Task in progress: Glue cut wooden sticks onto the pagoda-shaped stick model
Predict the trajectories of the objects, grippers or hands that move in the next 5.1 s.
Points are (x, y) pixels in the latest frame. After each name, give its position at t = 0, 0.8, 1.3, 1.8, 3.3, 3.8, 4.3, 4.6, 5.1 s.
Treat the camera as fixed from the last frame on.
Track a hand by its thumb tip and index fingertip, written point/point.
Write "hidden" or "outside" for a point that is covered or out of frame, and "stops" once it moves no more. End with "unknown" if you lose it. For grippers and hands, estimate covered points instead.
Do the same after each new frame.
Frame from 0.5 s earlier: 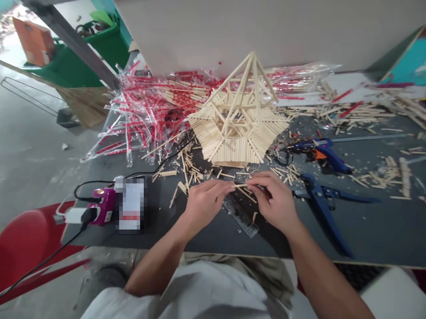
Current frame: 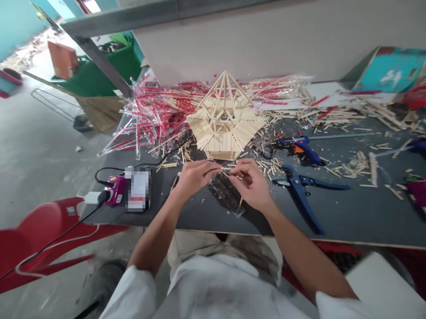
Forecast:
left hand: (219, 172)/(221, 171) (211, 151)/(207, 154) (138, 178)/(151, 177) (115, 91)/(129, 102) (201, 140)/(190, 147) (214, 133)/(204, 137) (193, 129)/(190, 141) (178, 126)/(178, 132) (206, 154)/(205, 149)
right hand: (231, 176)/(231, 174) (233, 172)/(230, 172) (235, 168)/(233, 169) (236, 167)/(235, 167) (234, 168)/(233, 168) stops

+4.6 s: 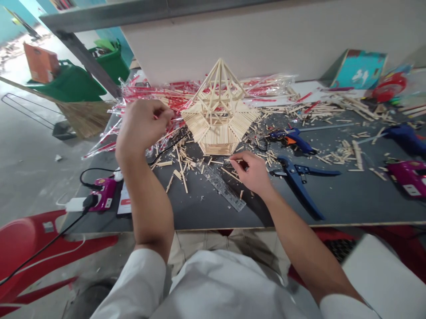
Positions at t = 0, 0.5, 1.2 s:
short thin wooden stick: (228, 159) (227, 159) (222, 168)
left hand: (174, 115)/(175, 123) (204, 145)/(203, 141) (202, 138)/(200, 136)
right hand: (232, 161)/(231, 161) (232, 161)/(231, 161) (226, 169)/(226, 170)

